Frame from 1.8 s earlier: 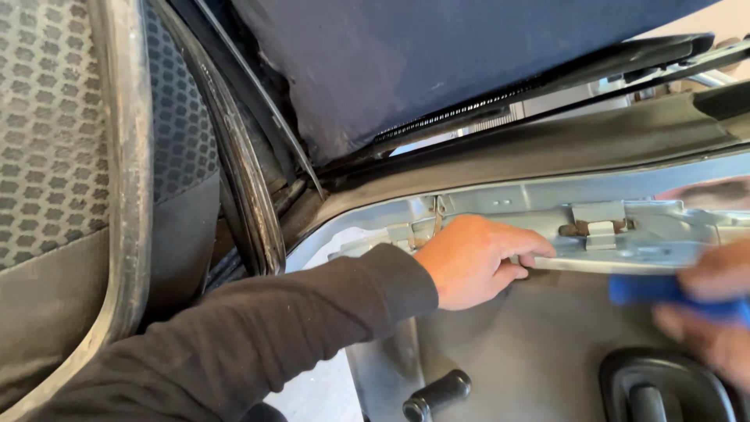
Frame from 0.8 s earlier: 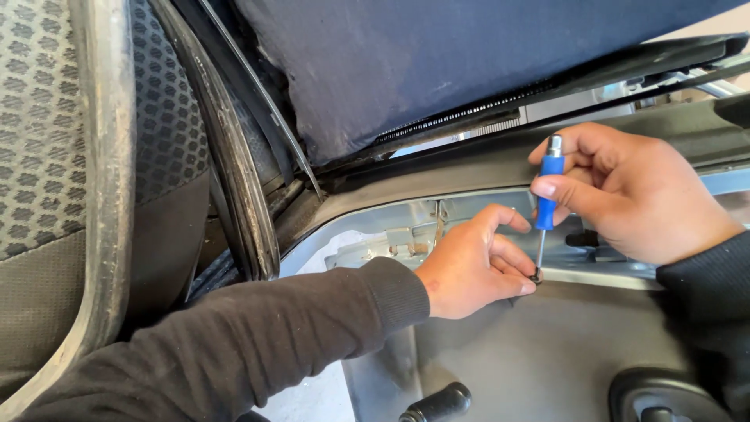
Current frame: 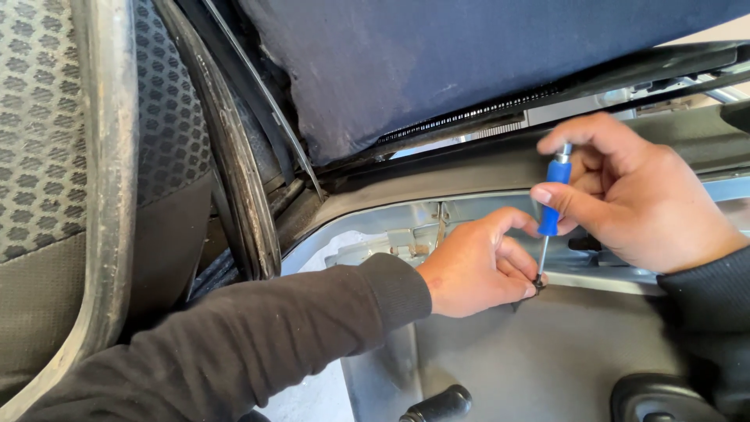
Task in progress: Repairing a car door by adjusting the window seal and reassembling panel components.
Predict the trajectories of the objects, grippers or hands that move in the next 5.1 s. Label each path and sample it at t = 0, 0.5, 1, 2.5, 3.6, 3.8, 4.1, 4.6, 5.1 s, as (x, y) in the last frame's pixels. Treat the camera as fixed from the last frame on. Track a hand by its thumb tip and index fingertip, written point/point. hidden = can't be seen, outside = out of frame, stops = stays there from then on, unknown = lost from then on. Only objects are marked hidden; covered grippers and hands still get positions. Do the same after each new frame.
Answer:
blue-handled screwdriver: (551, 213) (549, 216) (534, 217) (527, 211) (525, 207) (521, 206) (527, 211) stops
left hand: (531, 289)/(534, 237) (539, 283)/(536, 271) (545, 266)/(530, 269) (543, 220)/(547, 232) (546, 227)/(540, 233) (539, 220)/(530, 231) (548, 230)/(534, 234) (546, 233)/(533, 246) (541, 226)/(541, 223)
right hand: (547, 196)/(547, 155) (544, 199)/(540, 148) (536, 191)/(543, 157) (527, 182)/(507, 150) (511, 186)/(498, 162) (507, 181)/(500, 149) (506, 191)/(508, 165) (515, 188)/(514, 165) (512, 198)/(514, 173)

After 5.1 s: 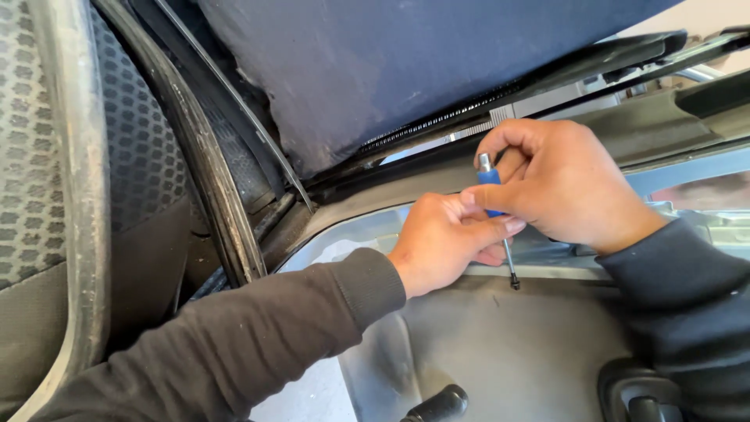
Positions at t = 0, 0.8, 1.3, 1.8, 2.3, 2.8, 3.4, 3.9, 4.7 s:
left hand: (512, 224)/(514, 221) (516, 228)/(510, 233) (517, 231)/(512, 237) (512, 227)/(505, 229) (512, 226)/(511, 223) (514, 225)/(514, 210) (507, 222)/(513, 209) (507, 229)/(503, 231) (514, 234)/(512, 230)
right hand: (482, 199)/(483, 175) (483, 191)/(469, 173) (481, 192)/(479, 169) (486, 192)/(460, 168) (473, 197)/(482, 176) (482, 190)/(489, 172) (492, 186)/(486, 163) (483, 187)/(484, 168) (481, 194)/(487, 179)

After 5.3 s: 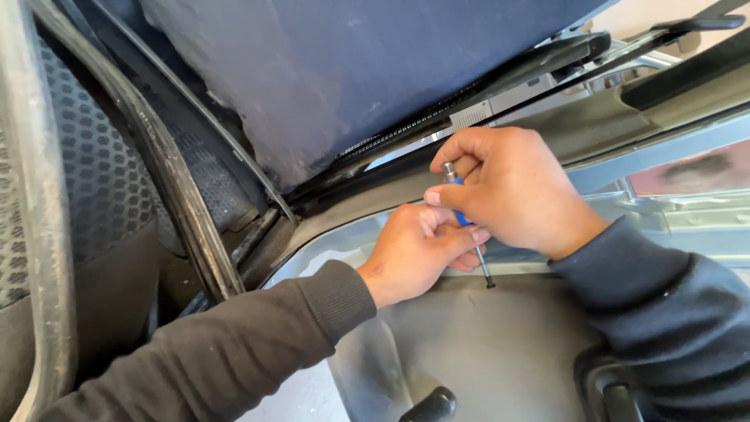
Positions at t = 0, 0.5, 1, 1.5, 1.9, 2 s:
left hand: (481, 234)/(475, 244) (481, 232)/(479, 240) (474, 232)/(484, 232) (469, 229)/(478, 241) (481, 235)/(483, 243) (487, 235)/(484, 228)
right hand: (443, 191)/(449, 171) (444, 192)/(463, 176) (450, 192)/(436, 182) (448, 180)/(462, 159) (451, 190)/(478, 205) (461, 194)/(494, 203)

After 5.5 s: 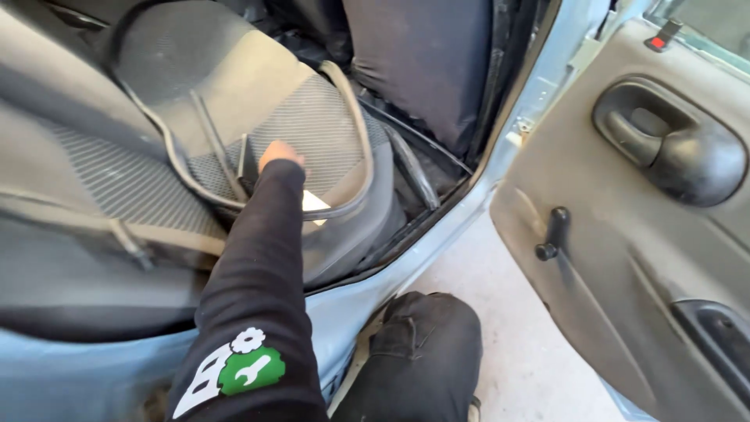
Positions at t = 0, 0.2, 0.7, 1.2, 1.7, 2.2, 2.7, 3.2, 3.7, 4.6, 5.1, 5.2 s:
blue-handled screwdriver: hidden hidden hidden hidden outside (532, 377) (467, 259) hidden hidden (476, 244) (472, 247) (471, 249)
small black screw: hidden hidden hidden hidden (591, 358) (527, 282) (495, 244) hidden hidden (498, 229) stops
left hand: (300, 161)/(291, 160) (364, 147)/(363, 149) outside/(628, 416) (608, 387)/(613, 394) (592, 349)/(600, 356) (560, 323)/(565, 333) (497, 240)/(498, 246) (503, 235)/(503, 242) (496, 238)/(495, 244) (469, 247)/(465, 236) (466, 242)/(462, 238) (468, 258)/(459, 253)

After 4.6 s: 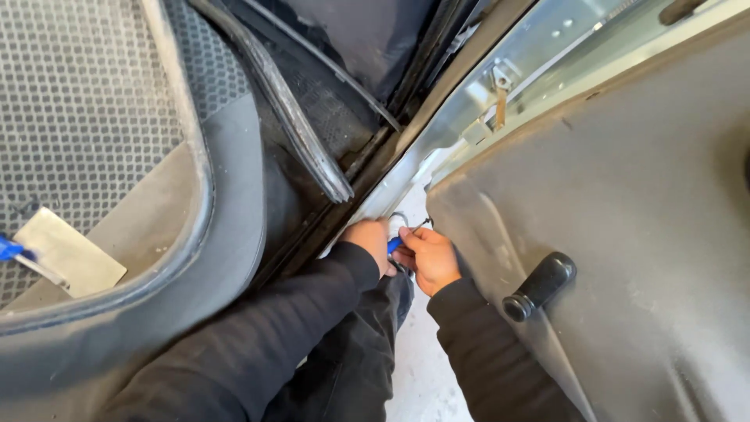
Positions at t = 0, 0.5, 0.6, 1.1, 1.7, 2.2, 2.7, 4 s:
left hand: (388, 252)/(383, 234) (383, 239)/(377, 231) (385, 256)/(372, 247) (384, 257)/(372, 259) (379, 262)/(373, 252) (376, 263)/(371, 245) (381, 260)/(375, 238) (384, 242)/(377, 239)

